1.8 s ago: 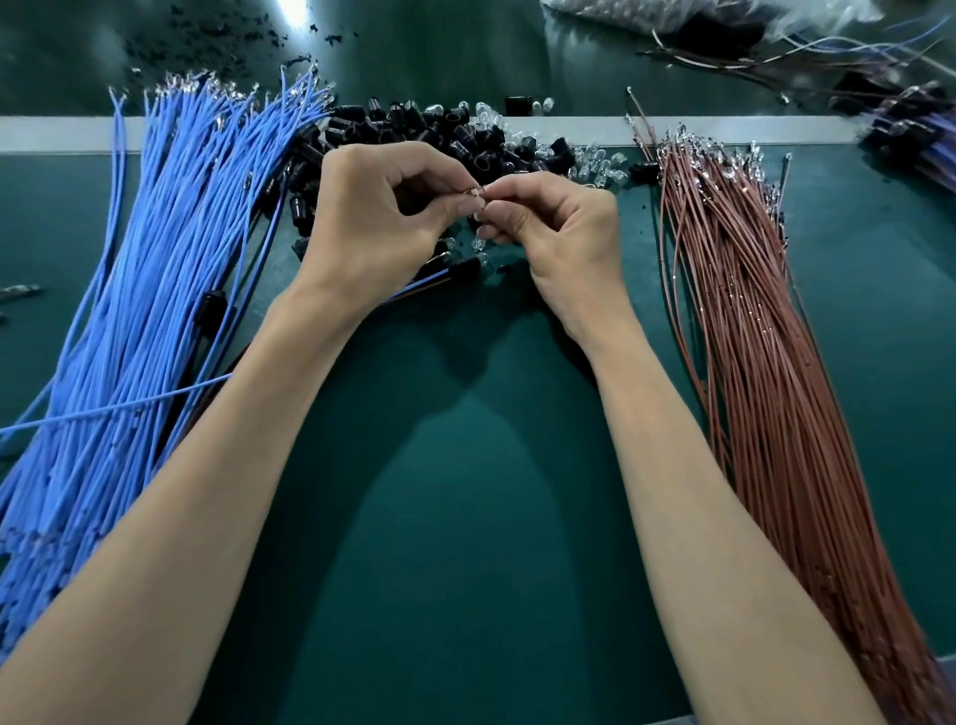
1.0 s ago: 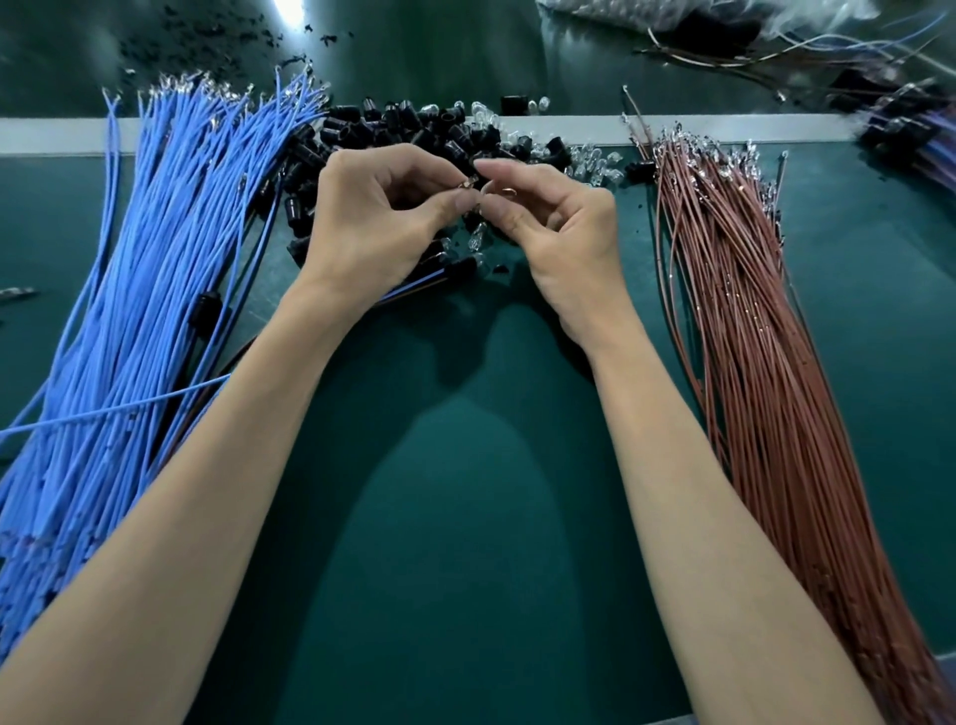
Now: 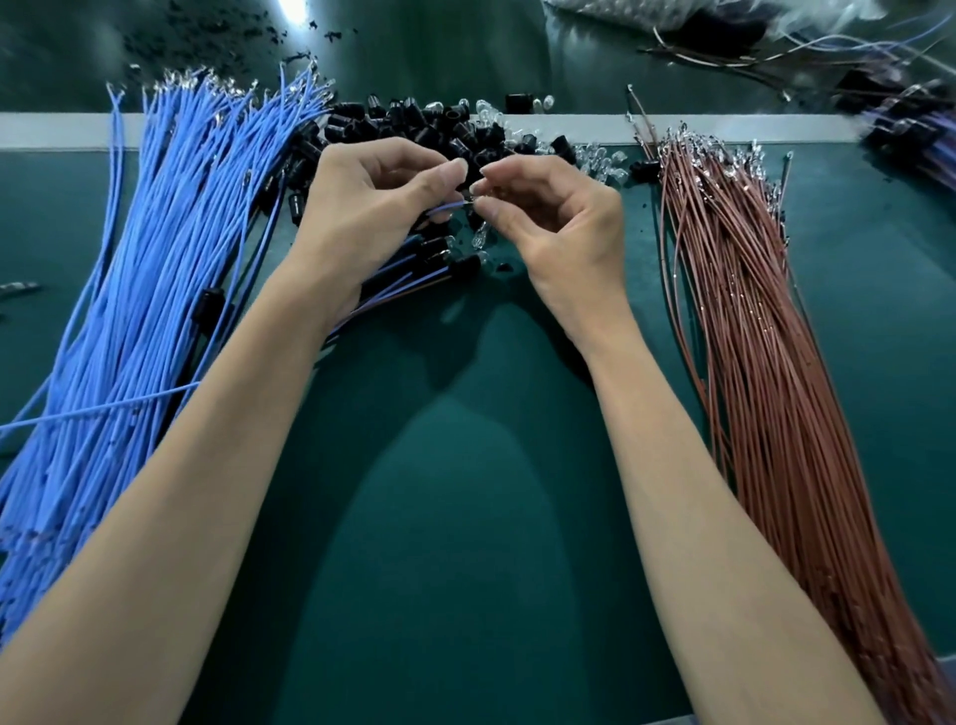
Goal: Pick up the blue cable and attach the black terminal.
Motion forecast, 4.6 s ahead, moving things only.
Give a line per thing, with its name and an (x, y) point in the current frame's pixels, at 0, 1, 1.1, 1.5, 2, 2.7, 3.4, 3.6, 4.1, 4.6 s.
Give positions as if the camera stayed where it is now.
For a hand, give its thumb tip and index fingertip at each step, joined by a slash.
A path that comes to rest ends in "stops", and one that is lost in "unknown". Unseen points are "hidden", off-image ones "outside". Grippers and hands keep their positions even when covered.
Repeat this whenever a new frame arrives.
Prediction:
black terminal with blue and brown wire pair: (445, 208) (431, 228) (428, 231) (416, 242) (417, 221) (436, 216) (458, 202) (461, 208) (451, 223) (473, 231)
left hand: (464, 170)/(462, 177) (479, 196)/(473, 201) (478, 204)/(473, 212) (475, 219)/(468, 225) (443, 222)/(415, 249) (447, 230)/(429, 229) (458, 200)/(444, 244) (455, 212)/(450, 244) (451, 227)/(432, 256) (464, 227)/(432, 279)
right hand: (478, 206)/(488, 178) (486, 209)/(495, 170) (482, 213)/(489, 175) (468, 227)/(469, 178) (481, 204)/(488, 173) (474, 218)/(480, 181) (488, 207)/(496, 172) (487, 214)/(495, 172) (447, 256)/(447, 202) (450, 245)/(455, 227)

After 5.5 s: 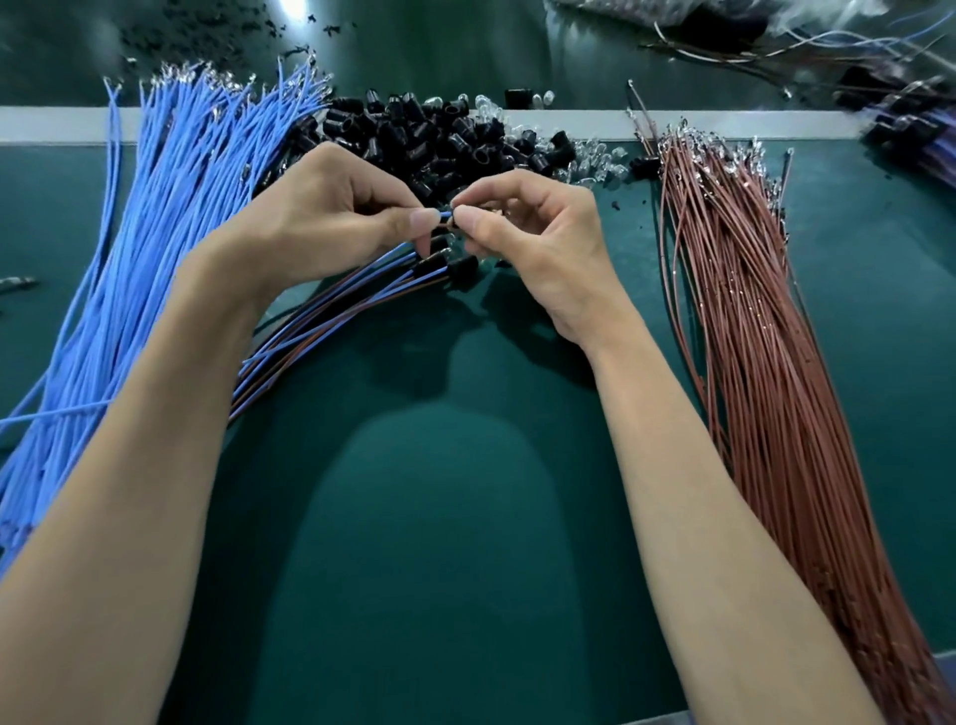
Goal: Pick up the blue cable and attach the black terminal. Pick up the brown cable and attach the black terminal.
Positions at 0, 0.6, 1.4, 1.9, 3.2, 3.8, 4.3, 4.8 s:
black terminal with blue and brown wire pair: (448, 217) (456, 197) (419, 196) (426, 211) (453, 210) (441, 238) (430, 250) (442, 252)
left hand: (437, 212)/(429, 252) (442, 185)/(444, 217) (425, 204)/(411, 189) (437, 229)/(435, 192) (458, 189)/(437, 252) (444, 224)/(391, 269) (411, 242)/(394, 274) (389, 205)/(397, 192)
right hand: (456, 221)/(458, 207) (471, 218)/(477, 180) (496, 204)/(487, 189) (481, 204)/(479, 183) (461, 229)/(465, 166) (444, 243)/(447, 227) (431, 169)/(427, 162) (408, 182)/(410, 159)

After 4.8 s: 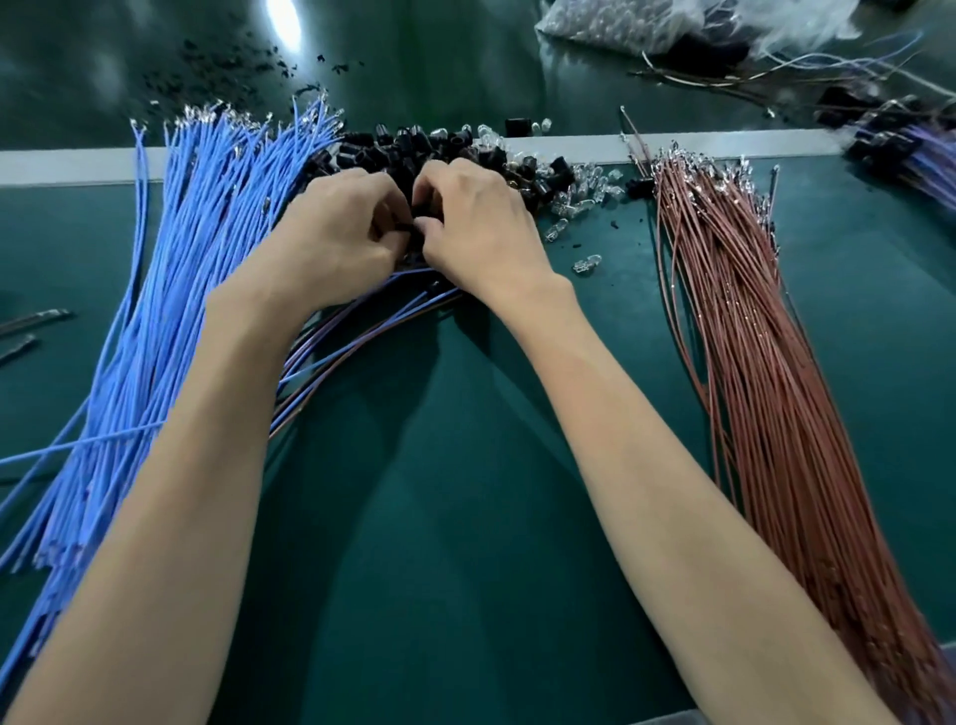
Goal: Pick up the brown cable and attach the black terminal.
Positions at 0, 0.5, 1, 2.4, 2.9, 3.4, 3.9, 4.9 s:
black terminal: (411, 232) (396, 220) (452, 222) (420, 245) (440, 247) (436, 213) (451, 202) (478, 215)
brown cable: hidden hidden (632, 277) (636, 156) (634, 158) (627, 163) (635, 166) (639, 167)
left hand: (402, 232)/(408, 219) (422, 217)/(403, 206) (503, 222)/(485, 226) (429, 268)/(433, 248) (451, 269)/(451, 256) (441, 225)/(449, 207) (448, 202)/(443, 191) (485, 225)/(475, 208)
right hand: (419, 210)/(420, 188) (558, 215)/(578, 189) (623, 300)/(631, 306) (482, 210)/(500, 199) (481, 208)/(500, 202) (500, 198)/(518, 193) (509, 190)/(527, 187) (502, 193)/(519, 192)

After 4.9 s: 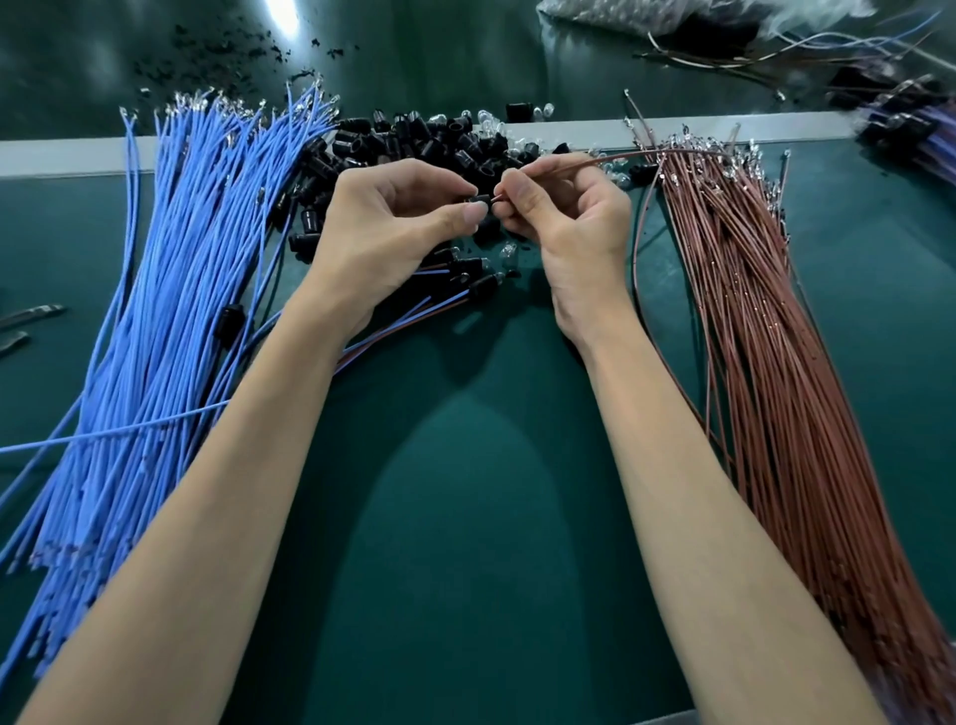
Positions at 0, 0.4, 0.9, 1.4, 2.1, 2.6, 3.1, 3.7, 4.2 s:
black terminal: (478, 203) (479, 202) (469, 214) (464, 211) (457, 220) (432, 206) (445, 221) (440, 214) (447, 208)
brown cable: (645, 151) (644, 158) (640, 158) (637, 166) (633, 150) (628, 165) (628, 155) (567, 167) (481, 205)
left hand: (485, 214)/(475, 196) (489, 218)/(475, 197) (479, 221)/(467, 199) (475, 214)/(464, 194) (472, 222)/(465, 204) (447, 210)/(437, 189) (455, 228)/(452, 204) (451, 217)/(448, 193) (460, 213)/(455, 190)
right hand: (503, 180)/(520, 179) (497, 192)/(511, 189) (493, 198)/(500, 201) (487, 191)/(491, 194) (503, 184)/(504, 193) (547, 161)/(539, 173) (505, 195)/(510, 181) (472, 216)/(477, 218) (503, 187)/(515, 196)

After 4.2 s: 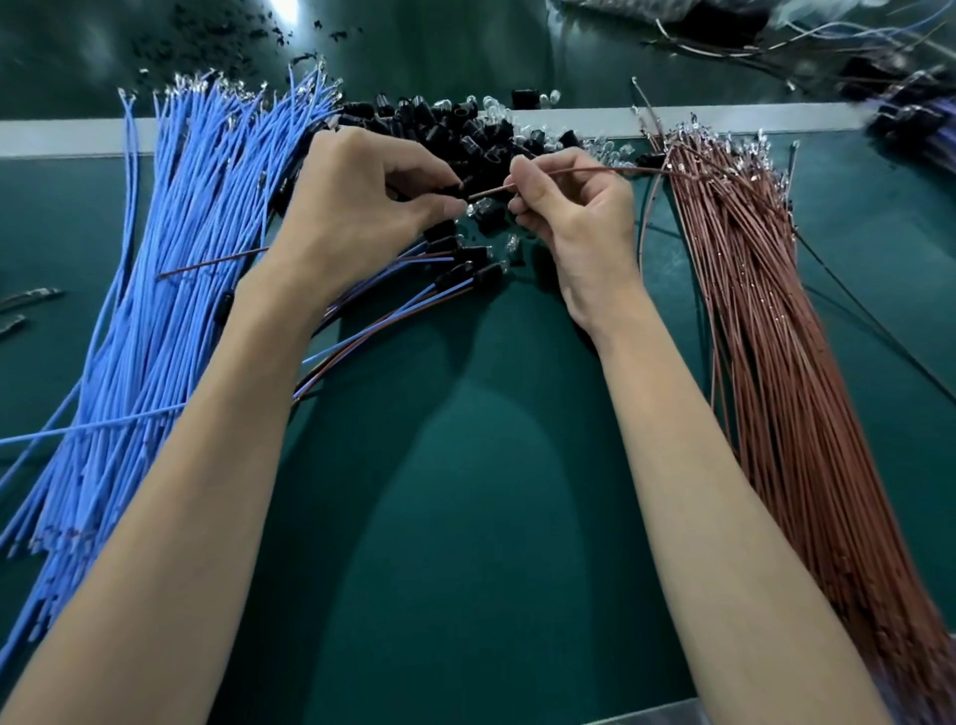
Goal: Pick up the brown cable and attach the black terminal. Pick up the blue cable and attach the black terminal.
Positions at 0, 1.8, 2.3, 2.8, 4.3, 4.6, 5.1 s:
black terminal: (453, 194) hidden (478, 221) (464, 212) (451, 198) (451, 193) (452, 182)
brown cable: (487, 191) hidden (508, 211) (288, 286) (277, 268) stops
blue cable: hidden hidden hidden (439, 74) (660, 118) (652, 125) (652, 124)

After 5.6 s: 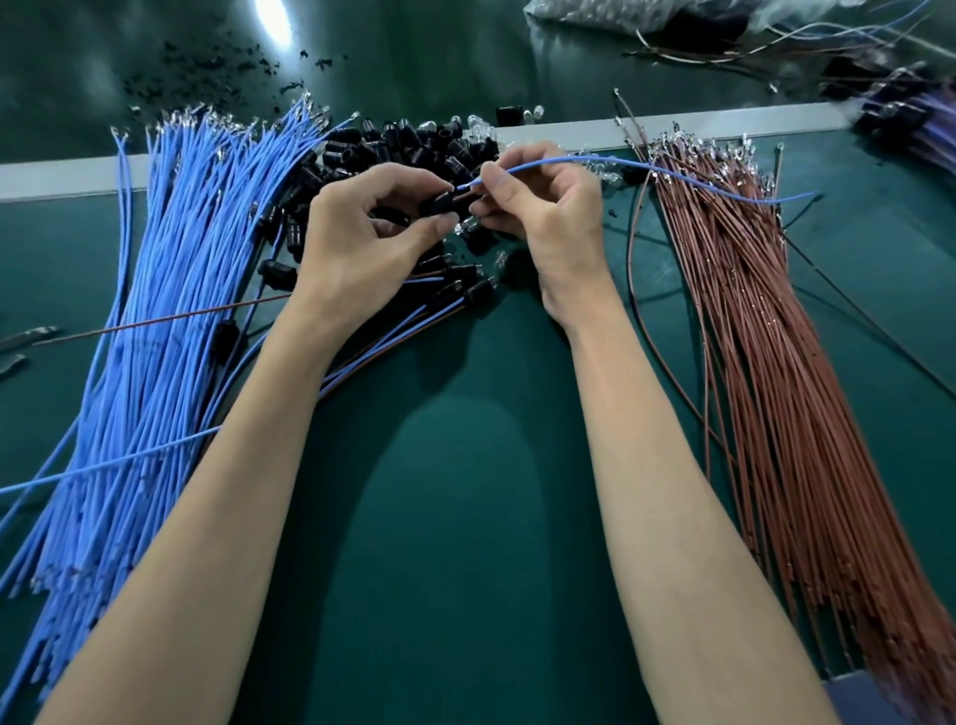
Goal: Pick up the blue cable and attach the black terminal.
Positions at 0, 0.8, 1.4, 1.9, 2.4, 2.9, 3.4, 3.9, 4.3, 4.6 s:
black terminal: (439, 205) (445, 220) (441, 215) (435, 211) (447, 216) (463, 217) (450, 214) (430, 206) stops
brown cable: (272, 297) (277, 293) (273, 299) (269, 299) (269, 299) (283, 293) (283, 293) (270, 287) (260, 276) (253, 275)
blue cable: (635, 164) (613, 176) (603, 158) (603, 153) (601, 133) (611, 174) (561, 155) (507, 163) (462, 186) (450, 194)
left hand: (453, 218)/(451, 190) (460, 234)/(452, 209) (457, 221)/(448, 196) (451, 218)/(439, 197) (468, 223)/(460, 194) (472, 225)/(467, 203) (466, 218)/(459, 198) (451, 209)/(448, 188) (444, 208)/(438, 183) (441, 215)/(434, 188)
right hand: (484, 180)/(496, 179) (453, 196)/(461, 205) (503, 154)/(499, 174) (554, 140)/(523, 160) (516, 136)/(482, 169) (496, 155)/(480, 204) (465, 180)/(478, 189) (538, 136)/(526, 153) (523, 145)/(524, 156) (518, 145)/(526, 145)

